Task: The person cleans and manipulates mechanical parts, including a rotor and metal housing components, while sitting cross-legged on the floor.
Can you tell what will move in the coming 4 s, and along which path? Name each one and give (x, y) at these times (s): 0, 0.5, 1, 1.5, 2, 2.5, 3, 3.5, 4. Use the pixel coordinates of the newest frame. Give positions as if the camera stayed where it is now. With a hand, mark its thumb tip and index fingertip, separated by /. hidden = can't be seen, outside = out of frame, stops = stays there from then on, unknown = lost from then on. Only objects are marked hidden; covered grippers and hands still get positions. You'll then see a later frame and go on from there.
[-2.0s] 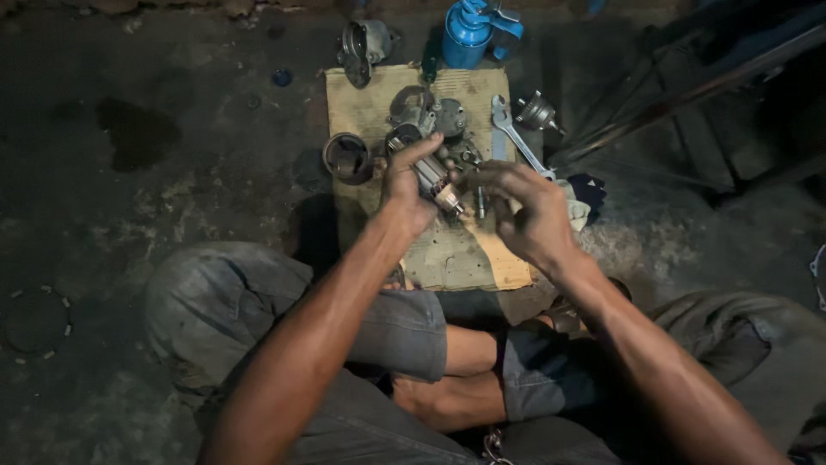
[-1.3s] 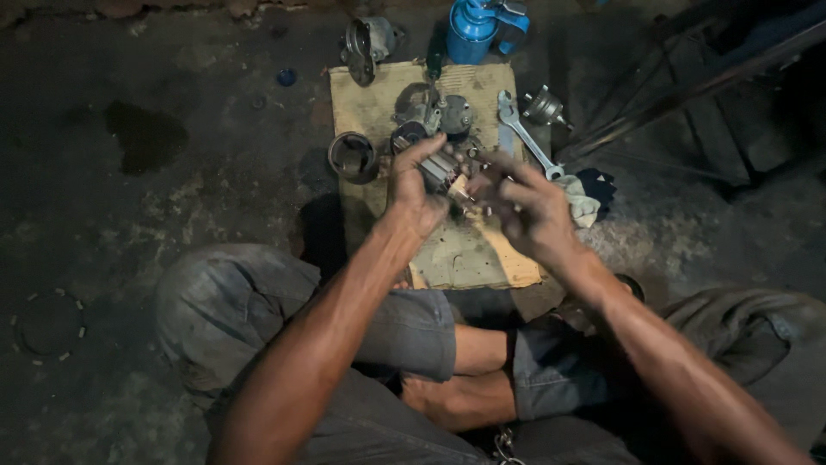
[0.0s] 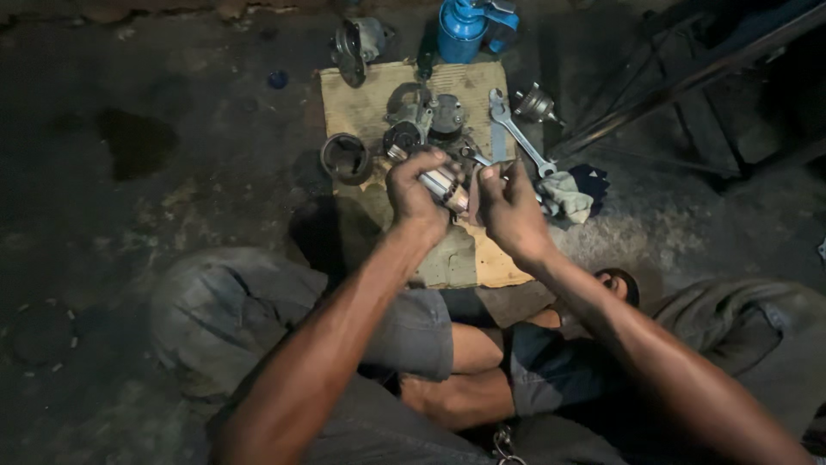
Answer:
reddish-brown sandpaper strip: (475, 194) (480, 194) (494, 170) (473, 169) (471, 174) (442, 218) (459, 211) stops
left hand: (436, 156)/(436, 154) (445, 170)/(446, 162) (429, 163)/(431, 156) (413, 154)/(418, 149) (418, 154)/(423, 148) (418, 159)/(426, 155) (414, 162)/(417, 157) stops
right hand: (486, 168)/(487, 168) (494, 172)/(507, 177) (511, 162)/(504, 158) (486, 176)/(488, 168) (479, 182)/(469, 170) (472, 206)/(454, 209) (497, 192)/(472, 198) (499, 208)/(481, 214) (500, 210)/(480, 211)

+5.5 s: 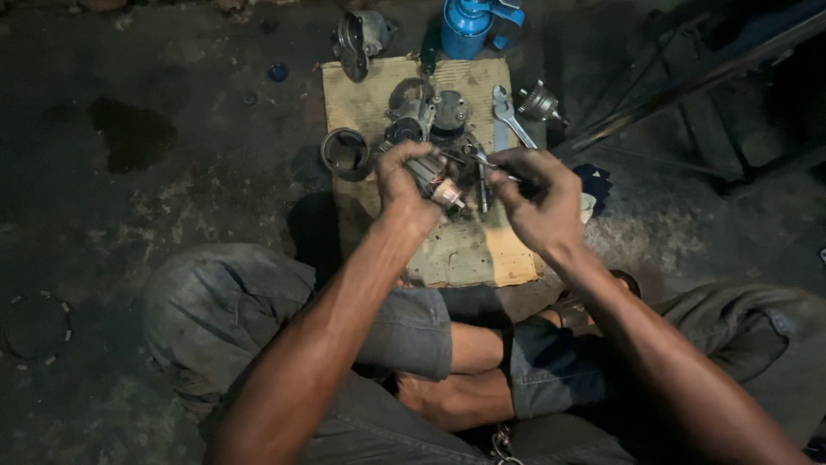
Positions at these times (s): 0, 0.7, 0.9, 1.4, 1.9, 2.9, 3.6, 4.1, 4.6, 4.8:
reddish-brown sandpaper strip: (467, 159) (457, 202) (450, 212) (454, 214) (461, 192) (454, 203) (471, 174) (458, 198) stops
right hand: (495, 177)/(493, 161) (471, 208)/(463, 210) (480, 220)/(475, 217) (485, 211)/(469, 219) (483, 197)/(466, 183) (487, 214)/(452, 201) (487, 188)/(481, 171) (483, 201)/(465, 184) (484, 200)/(460, 178) (479, 194)/(465, 176)

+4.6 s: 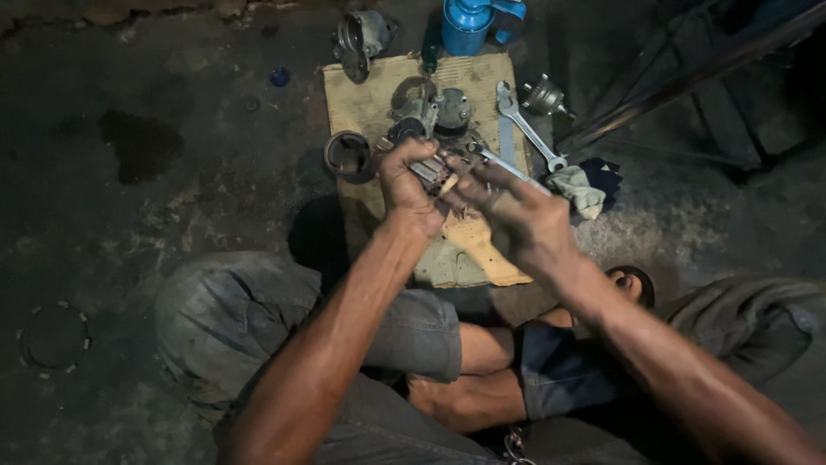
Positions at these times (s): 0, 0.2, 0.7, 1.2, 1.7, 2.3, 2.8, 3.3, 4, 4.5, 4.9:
reddish-brown sandpaper strip: (457, 196) (457, 196) (440, 219) (467, 180) (445, 212) (463, 199) (456, 213) (473, 180) (443, 213) (459, 196) (467, 194)
right hand: (484, 201)/(459, 180) (479, 195)/(463, 178) (480, 227)/(450, 218) (497, 191)/(473, 174) (497, 219)/(464, 210) (512, 202)/(470, 193) (491, 217)/(465, 215) (510, 195)/(483, 174) (489, 216)/(461, 212) (501, 192)/(476, 185) (503, 202)/(463, 205)

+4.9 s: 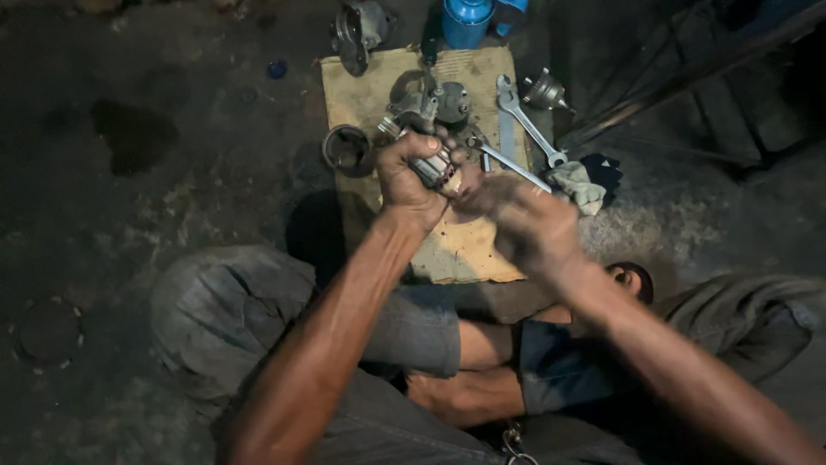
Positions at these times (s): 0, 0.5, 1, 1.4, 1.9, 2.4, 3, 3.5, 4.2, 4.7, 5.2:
metal rotor with copper commutator: (431, 164) (433, 161) (427, 162) (428, 171) (427, 170) (429, 167) (427, 168) (434, 166) (447, 179) (461, 191) (450, 185)
reddish-brown sandpaper strip: (469, 190) (508, 172) (457, 184) (460, 195) (452, 202) (470, 193) (493, 172) (497, 206) (473, 193) (484, 197) (472, 206)
left hand: (429, 146)/(429, 134) (429, 142)/(436, 130) (416, 131)/(424, 129) (417, 139)/(426, 137) (416, 144)/(426, 141) (416, 142)/(433, 138) (416, 144)/(422, 145) (431, 132)/(433, 131) (451, 155)/(436, 149) (469, 168)/(459, 161) (456, 161)/(445, 151)
right hand: (505, 198)/(464, 200) (522, 163)/(518, 166) (460, 213)/(456, 193) (467, 212)/(456, 198) (475, 216)/(465, 208) (484, 211)/(465, 215) (494, 209)/(475, 191) (503, 161)/(490, 181) (481, 158)/(486, 179) (493, 155)/(486, 175) (479, 167)/(466, 170)

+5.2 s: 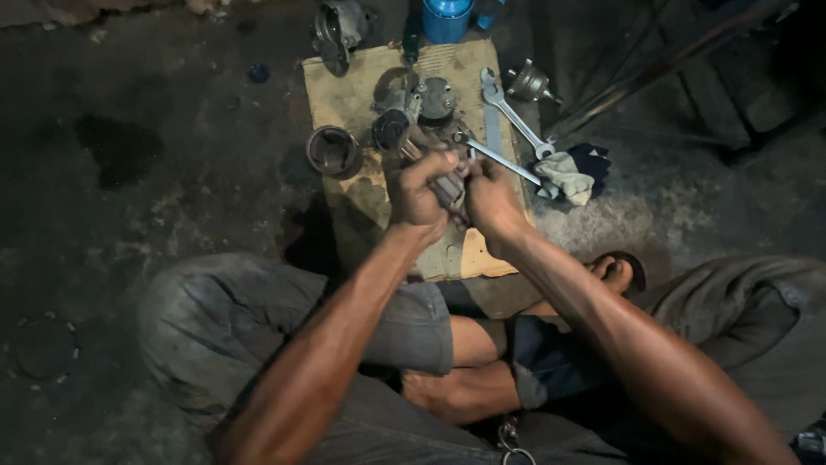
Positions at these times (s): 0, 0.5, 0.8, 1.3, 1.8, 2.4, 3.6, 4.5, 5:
right hand: (471, 162)/(458, 165) (478, 161)/(465, 167) (476, 166)/(465, 165) (475, 163)/(466, 173) (476, 170)/(470, 184) (481, 168)/(476, 166) (478, 154)/(478, 169) stops

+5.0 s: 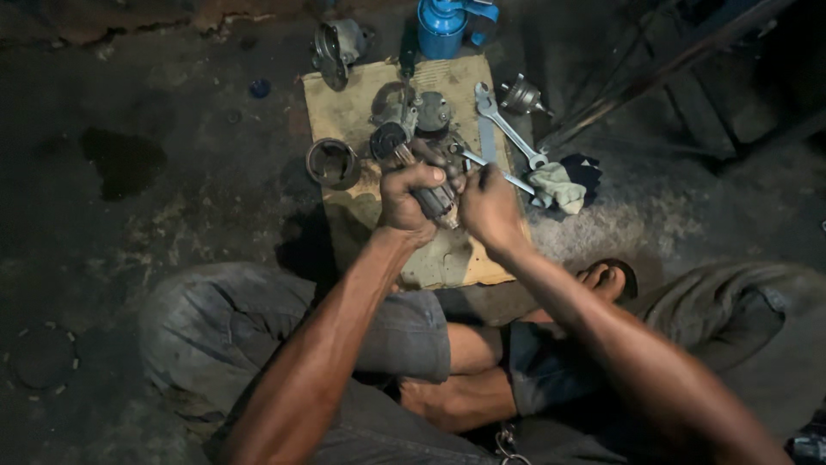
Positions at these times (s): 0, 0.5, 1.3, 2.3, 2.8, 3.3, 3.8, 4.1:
reddish-brown sandpaper strip: (461, 200) (463, 200) (475, 196) (446, 212) (445, 211) (443, 211) (453, 203) (457, 196)
left hand: (433, 174)/(434, 159) (431, 177)/(433, 162) (433, 173)/(439, 172) (422, 175)/(426, 175) stops
right hand: (470, 167)/(475, 178) (474, 167)/(476, 179) (486, 166)/(482, 179) (456, 182)/(467, 185) (457, 183)/(464, 182) (458, 183)/(465, 183) (460, 173)/(472, 174) (462, 171)/(466, 177)

